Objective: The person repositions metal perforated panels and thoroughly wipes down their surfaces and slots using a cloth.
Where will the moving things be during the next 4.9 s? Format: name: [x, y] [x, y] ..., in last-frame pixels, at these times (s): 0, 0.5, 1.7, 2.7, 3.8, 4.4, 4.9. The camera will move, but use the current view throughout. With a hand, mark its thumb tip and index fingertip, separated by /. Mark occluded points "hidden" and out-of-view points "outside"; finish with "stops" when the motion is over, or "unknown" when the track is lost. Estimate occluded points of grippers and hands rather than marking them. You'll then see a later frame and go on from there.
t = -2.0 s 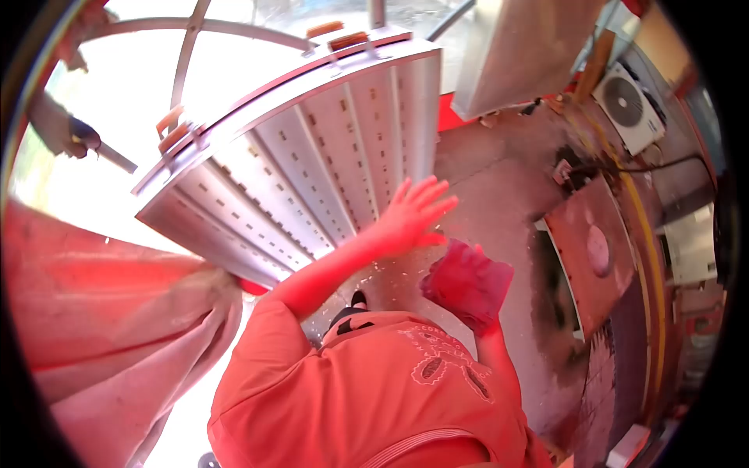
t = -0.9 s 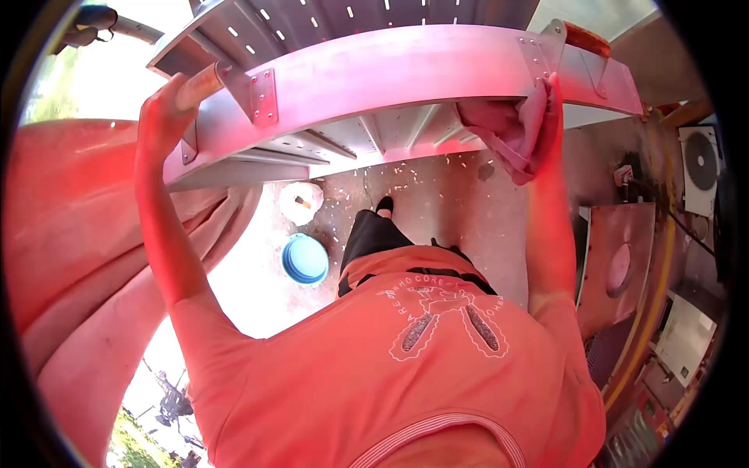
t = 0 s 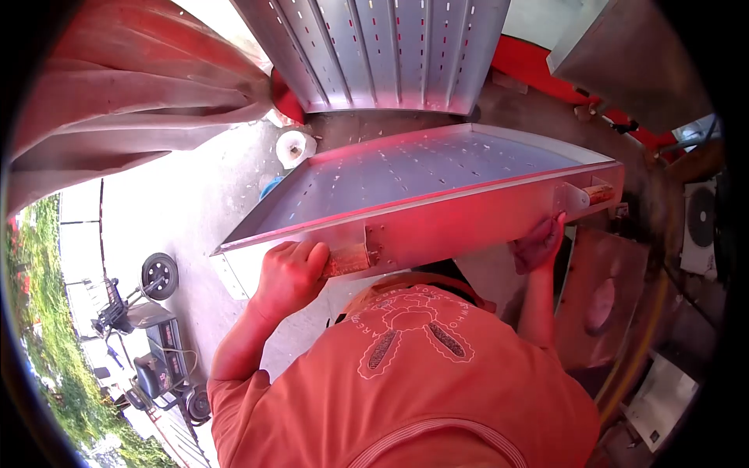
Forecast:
perforated metal tray with wooden handles: [415, 187] [408, 248] [416, 175] [388, 58] [391, 40] stops
pink cloth: [535, 243] [474, 337] [530, 250] [426, 120] outside [444, 29] [443, 21]
left hand: [321, 265]/[315, 262] [311, 355]/[307, 355] [291, 195]/[295, 182] outside outside stops
right hand: [562, 216]/[539, 199] [502, 311]/[477, 298] [556, 226]/[541, 218] [455, 106]/[437, 99] [420, 0]/outside [432, 29]/[443, 24] [431, 27]/[442, 17]

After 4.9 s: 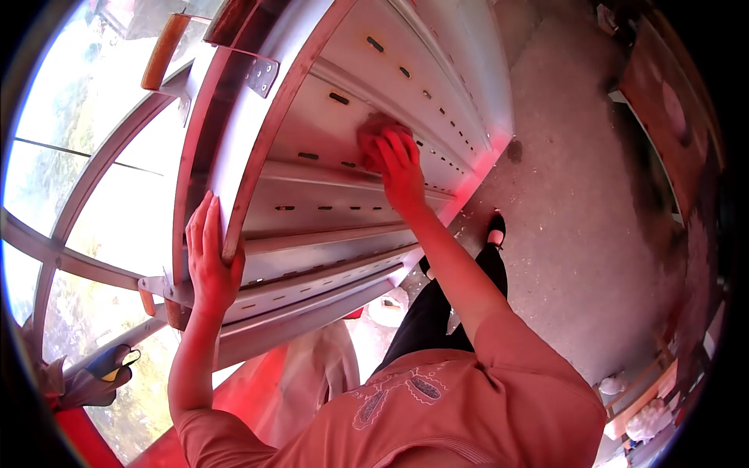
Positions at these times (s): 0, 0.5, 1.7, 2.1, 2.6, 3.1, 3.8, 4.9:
pink cloth: [380, 138] [390, 148] [431, 98] [407, 60] [430, 72] [427, 74] [434, 96] [396, 187]
left hand: [230, 241]/[216, 201] [229, 241]/[216, 199] [230, 241]/[214, 201] [229, 242]/[212, 205] [219, 251]/[200, 220] [218, 255]/[196, 225] [219, 254]/[201, 220] [228, 239]/[217, 202]
right hand: [381, 163]/[375, 137] [375, 151]/[377, 125] [426, 95]/[434, 89] [386, 72]/[398, 65] [407, 76]/[415, 70] [408, 89]/[418, 74] [418, 109]/[431, 90] [390, 182]/[389, 167]

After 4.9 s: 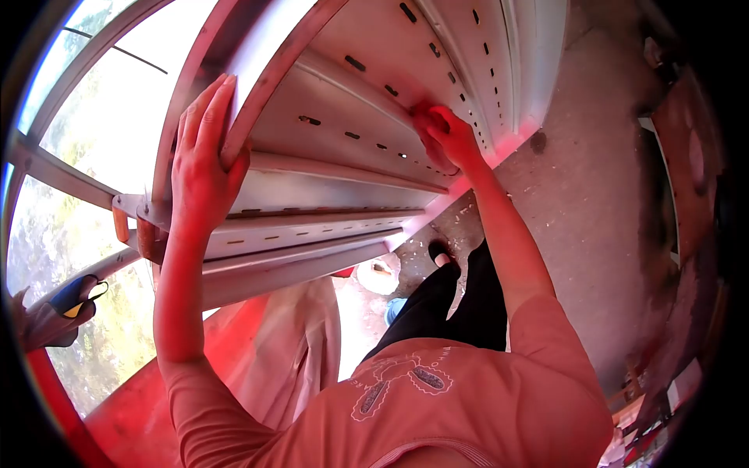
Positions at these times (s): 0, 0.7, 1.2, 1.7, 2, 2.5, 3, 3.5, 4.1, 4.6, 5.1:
pink cloth: [433, 135] [371, 141] [348, 134] [557, 309] [586, 348] [526, 348] [462, 430] [501, 422] [503, 412] [504, 404] [509, 372]
left hand: [232, 139]/[233, 80] [236, 139]/[236, 83] [237, 141]/[237, 82] [267, 196]/[229, 127] [279, 223]/[241, 176] [512, 333]/[523, 308] [469, 442]/[470, 421] unknown
right hand: [428, 128]/[429, 112] [362, 154]/[367, 142] [340, 163]/[340, 142] [573, 301]/[567, 282] [609, 350]/[597, 329] [570, 352]/[549, 319] [495, 402]/[524, 345] [513, 429]/[512, 403] [558, 413]/[563, 384] [514, 417]/[518, 378] [532, 367]/[528, 326]

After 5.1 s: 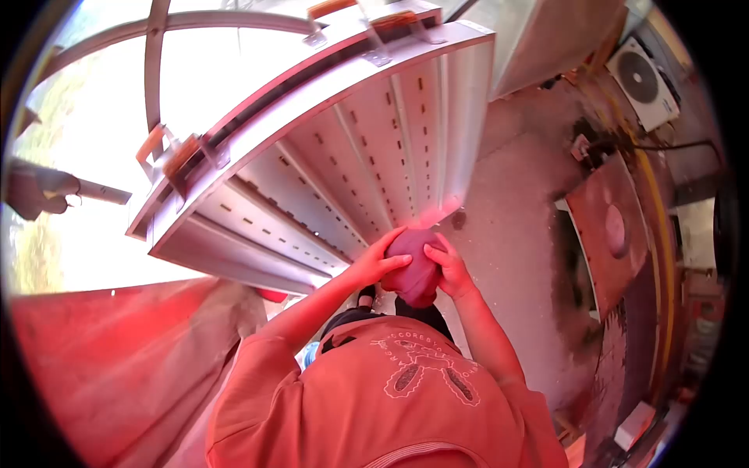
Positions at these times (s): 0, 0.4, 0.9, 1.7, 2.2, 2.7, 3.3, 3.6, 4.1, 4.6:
pink cloth: [413, 264] [365, 219] [323, 173] [280, 197] [261, 231] [310, 269] [308, 252] [303, 216] [396, 215] [361, 220]
left hand: [408, 260]/[405, 228] [358, 234]/[340, 204] [193, 197]/[181, 179] [190, 195]/[180, 188] [191, 196]/[181, 188] [190, 197]/[179, 192] [184, 196]/[181, 185] [176, 198]/[175, 186] [304, 133]/[313, 96] [252, 131]/[243, 101]
right hand: [428, 245]/[422, 230] [365, 208]/[363, 196] [316, 170]/[325, 154] [284, 177]/[288, 175] [257, 236]/[266, 215] [302, 255]/[308, 254] [297, 246]/[309, 238] [302, 232]/[306, 219] [393, 214]/[398, 209] [362, 215]/[366, 215]

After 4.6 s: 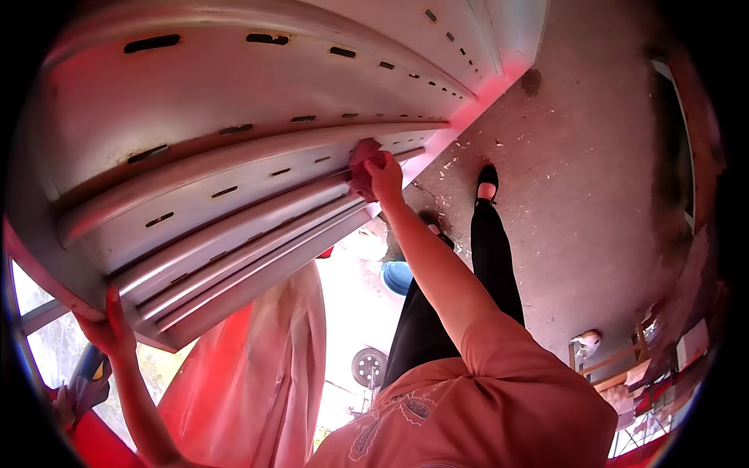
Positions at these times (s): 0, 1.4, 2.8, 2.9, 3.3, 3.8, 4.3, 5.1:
pink cloth: [365, 168] [472, 55] [448, 193] [442, 171] [429, 154] [430, 152] [411, 187] [545, 270]
left hand: [105, 288]/[72, 277] [99, 304]/[74, 291] [112, 280]/[93, 270] [113, 279]/[94, 269] [117, 280]/[98, 271] [120, 293]/[103, 284] [121, 292]/[105, 284] [103, 298]/[77, 286]
right hand: [364, 161]/[373, 154] [469, 74]/[480, 50] [448, 182]/[446, 175] [448, 169]/[451, 156] [430, 168]/[431, 159] [426, 161]/[440, 153] [406, 195]/[410, 185] [572, 254]/[532, 241]

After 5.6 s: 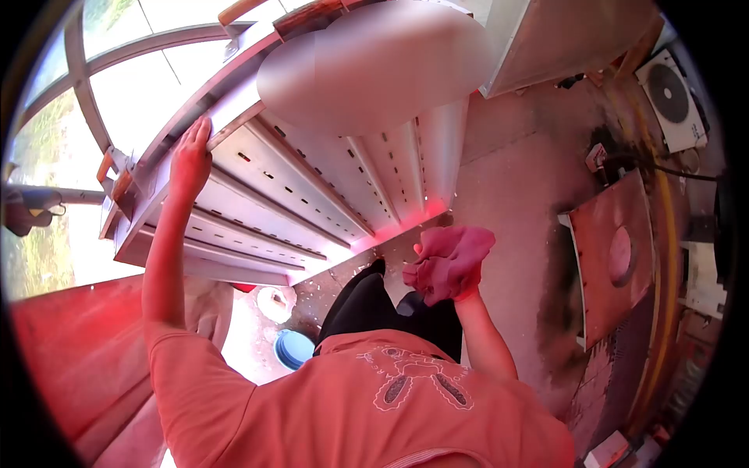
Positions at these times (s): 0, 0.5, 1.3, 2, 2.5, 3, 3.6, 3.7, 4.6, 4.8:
perforated metal tray with wooden handles: [310, 175] [310, 110] [304, 257] [301, 395] [265, 378] [233, 310] [227, 197] [238, 184] [232, 109] [228, 113]
pink cloth: [448, 262] [515, 69] [579, 125] [545, 335] [269, 274] [234, 276] [358, 123] [376, 110] [304, 128] [339, 161]
left hand: [199, 147]/[206, 118] [249, 154]/[236, 130] [325, 256]/[356, 242] [199, 403]/[209, 397] [198, 452]/[209, 440] outside [96, 253]/[89, 227] [109, 205]/[105, 182] [155, 104]/[152, 94] [161, 100]/[160, 82]
right hand: [458, 242]/[439, 234] [529, 49]/[516, 48] [559, 138]/[519, 129] [537, 307]/[518, 319] [257, 236]/[235, 257] [207, 225]/[191, 243] [357, 86]/[335, 99] [372, 80]/[357, 85] [314, 104]/[297, 115] [355, 134]/[335, 139]

